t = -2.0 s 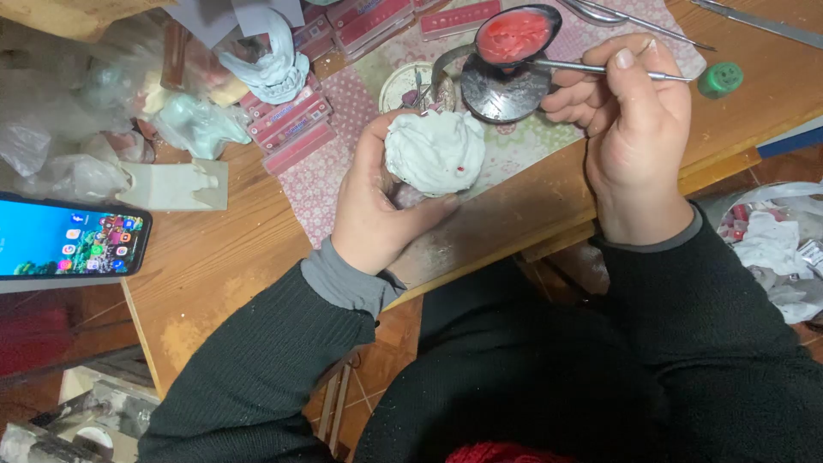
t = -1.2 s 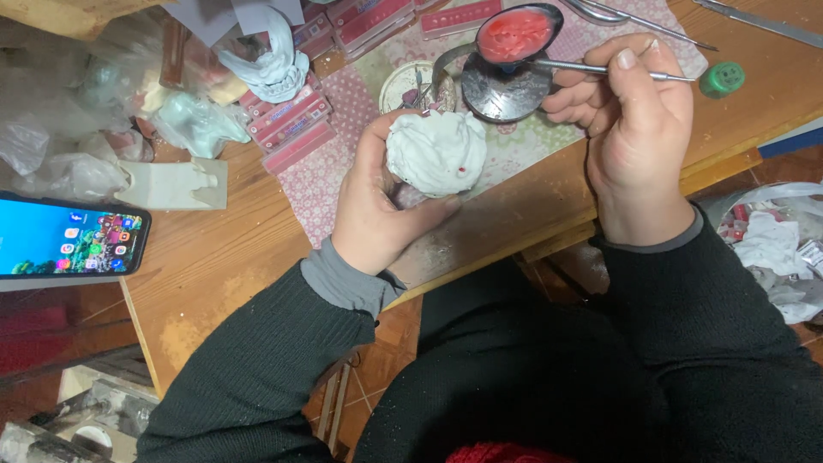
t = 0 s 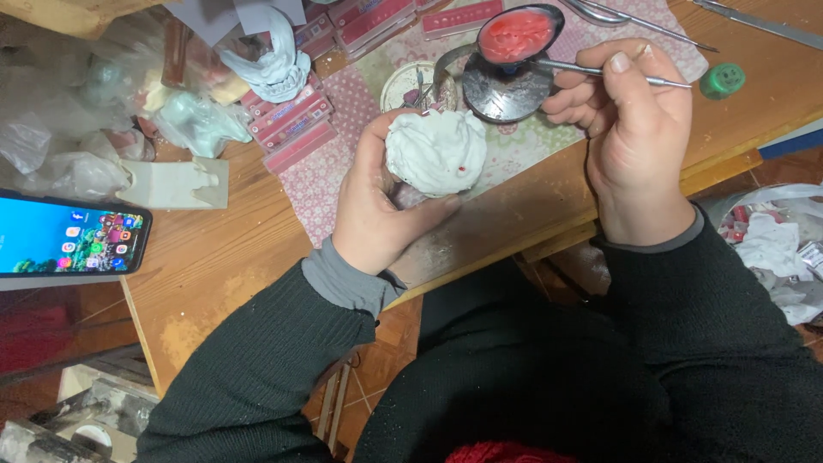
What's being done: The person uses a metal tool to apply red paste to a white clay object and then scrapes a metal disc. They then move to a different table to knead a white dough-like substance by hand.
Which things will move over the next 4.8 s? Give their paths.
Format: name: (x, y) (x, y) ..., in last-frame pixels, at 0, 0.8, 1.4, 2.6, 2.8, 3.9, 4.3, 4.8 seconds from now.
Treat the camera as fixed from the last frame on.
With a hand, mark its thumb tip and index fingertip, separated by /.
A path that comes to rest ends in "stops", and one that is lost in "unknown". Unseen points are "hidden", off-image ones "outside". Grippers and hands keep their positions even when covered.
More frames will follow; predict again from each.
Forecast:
metal wax spatula: (608, 73) (609, 74) (609, 75) (600, 61) (602, 60) (596, 55) (600, 95) (584, 177)
right hand: (620, 57)/(593, 55) (621, 59)/(595, 56) (619, 60)/(594, 56) (620, 47)/(600, 47) (622, 47)/(602, 46) (618, 43)/(599, 43) (636, 85)/(609, 87) (599, 171)/(581, 171)

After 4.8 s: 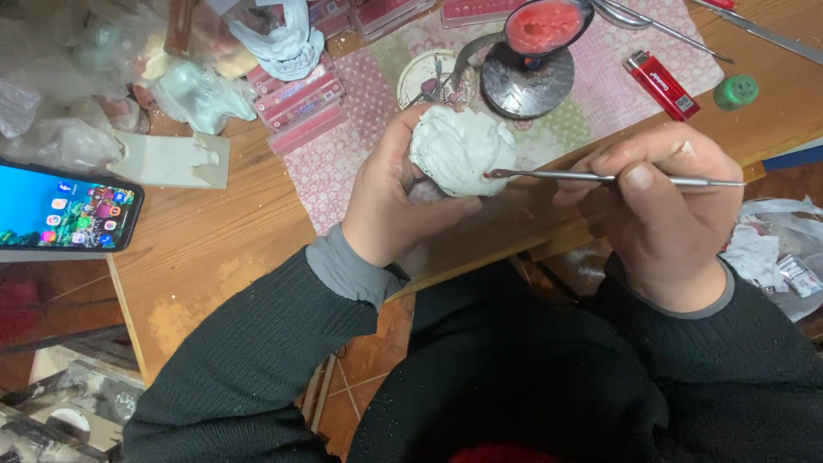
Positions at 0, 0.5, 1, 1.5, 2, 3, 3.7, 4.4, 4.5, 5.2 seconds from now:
metal wax spatula: (615, 177) (610, 208) (720, 86) (650, 46) (641, 48) (625, 174) (605, 211) (603, 212) (604, 212) (618, 206)
right hand: (632, 172)/(613, 171) (601, 212)/(592, 193) (745, 78)/(735, 65) (693, 30)/(659, 31) (673, 33)/(647, 37) (646, 162)/(622, 166) (597, 206)/(594, 193) (594, 200)/(591, 187) (595, 200)/(589, 186) (607, 199)/(613, 174)

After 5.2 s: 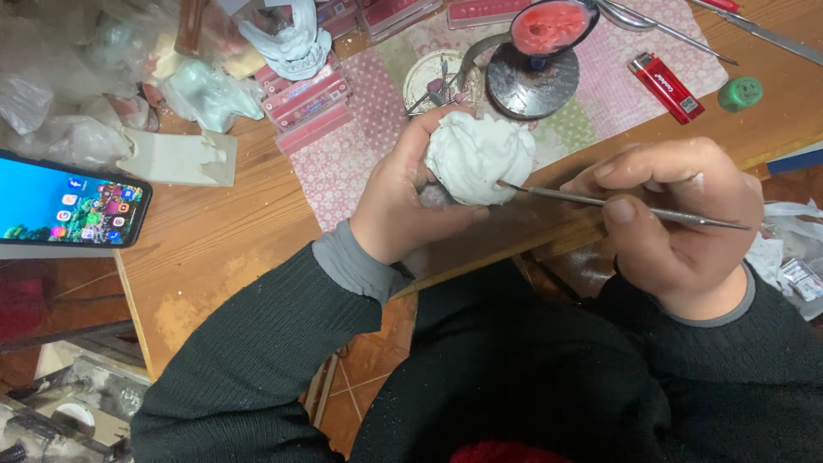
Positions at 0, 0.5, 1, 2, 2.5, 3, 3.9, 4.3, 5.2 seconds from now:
white plaster dental cast: (480, 158) (480, 157) (481, 156) (480, 156) (480, 158) (483, 164) (485, 163) (482, 161) (464, 139)
metal wax spatula: (624, 206) (628, 206) (614, 208) (615, 207) (718, 110) (702, 100) (693, 107) (698, 103) (701, 66)
left hand: (475, 218)/(465, 113) (478, 218)/(466, 112) (477, 218)/(465, 111) (477, 215)/(466, 111) (477, 218)/(466, 112) (486, 227)/(464, 125) (491, 227)/(466, 121) (487, 222)/(465, 118) (471, 200)/(449, 105)
right hand: (613, 199)/(619, 174) (619, 195)/(632, 171) (606, 203)/(613, 176) (606, 197)/(618, 169) (802, 129)/(776, 99) (797, 101)/(760, 91) (798, 107)/(753, 95) (799, 94)/(757, 86) (711, 64)/(724, 50)

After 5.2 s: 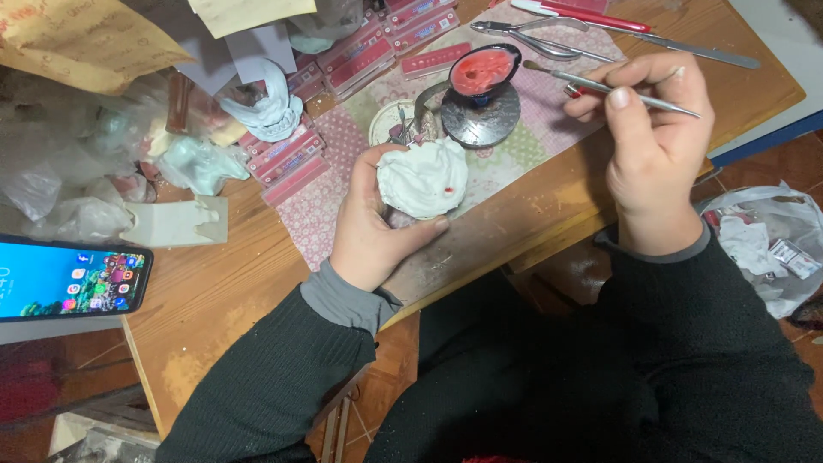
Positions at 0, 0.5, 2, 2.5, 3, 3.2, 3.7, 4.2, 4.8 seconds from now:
white plaster dental cast: (422, 177) (422, 179) (411, 179) (417, 185) (442, 192) (449, 196) (429, 187) (407, 175) (447, 193)
metal wax spatula: (611, 91) (596, 99) (563, 50) (562, 86) (545, 79) (544, 89) (601, 112) (590, 138) hidden
round metal alcohol burner: (480, 116) (480, 116) (480, 116) (472, 130) (477, 135) (475, 137) (483, 146) stops
red lighter: (576, 91) (576, 91) (645, 74) (617, 80) stops
left hand: (437, 230)/(403, 150) (437, 229)/(403, 150) (430, 229)/(392, 151) (432, 239)/(397, 158) (450, 245)/(427, 160) (453, 247)/(435, 164) (440, 241)/(410, 155) (427, 228)/(386, 144) (455, 241)/(425, 161)
right hand: (619, 89)/(626, 77) (597, 101)/(589, 91) (576, 72)/(564, 31) (567, 101)/(564, 37) (549, 90)/(543, 41) (550, 89)/(544, 50) (611, 119)/(586, 100) (566, 148)/(568, 118) (509, 143)/(501, 129)

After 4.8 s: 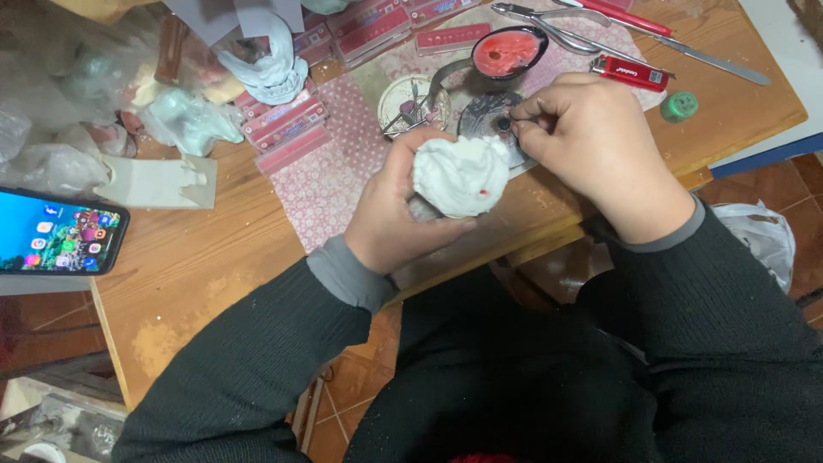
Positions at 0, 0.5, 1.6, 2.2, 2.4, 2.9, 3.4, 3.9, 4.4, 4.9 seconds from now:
white plaster dental cast: (460, 175) (475, 179) (463, 178) (397, 200) (351, 207) (331, 218) stops
thin pointed metal probe: (604, 48) (604, 48) (604, 48) (604, 48) (604, 48) (604, 48) (604, 48) (618, 45) (805, 44) (610, 165)
left hand: (465, 226)/(443, 138) (471, 230)/(465, 144) (463, 228)/(451, 143) (429, 245)/(383, 167) (370, 251)/(334, 187) (343, 264)/(294, 198) (414, 260)/(349, 194) (491, 202)/(468, 125) (509, 174)/(473, 99) (518, 175)/(472, 98)
right hand: (529, 129)/(522, 114) (523, 126)/(524, 115) (593, 22)/(584, 40) outside (769, 12)/(795, 6) (656, 46)/(648, 43) (651, 72)/(661, 70) (668, 56)/(666, 48) (737, 38)/(748, 15) (597, 156)/(591, 148)

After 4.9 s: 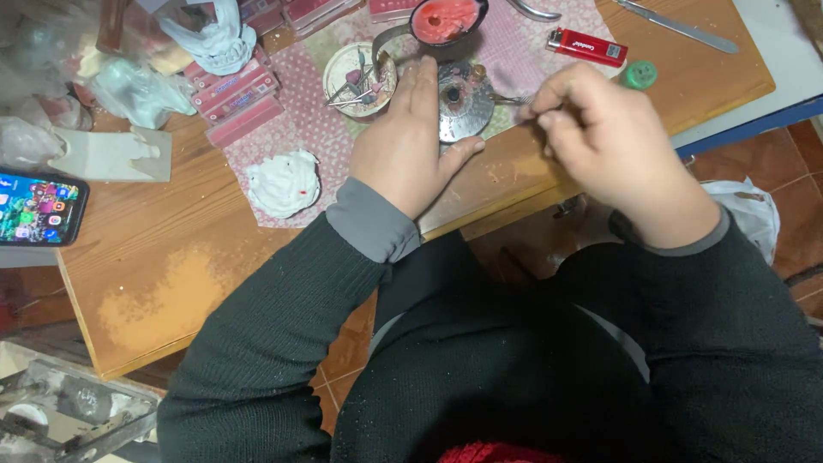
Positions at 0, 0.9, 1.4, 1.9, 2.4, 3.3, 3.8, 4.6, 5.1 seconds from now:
thin pointed metal probe: (553, 120) (508, 104) (484, 95) hidden hidden (467, 97) (467, 91) hidden hidden
left hand: (476, 140)/(422, 58) (468, 138)/(423, 71) (467, 135)/(423, 70) stops
right hand: (549, 115)/(540, 107) (508, 121)/(494, 104) (491, 136)/(491, 113) (505, 126)/(501, 115) (503, 121)/(501, 114) (486, 118)/(484, 103) (490, 101)/(484, 92) (503, 106)/(504, 105) (490, 102)/(489, 96)

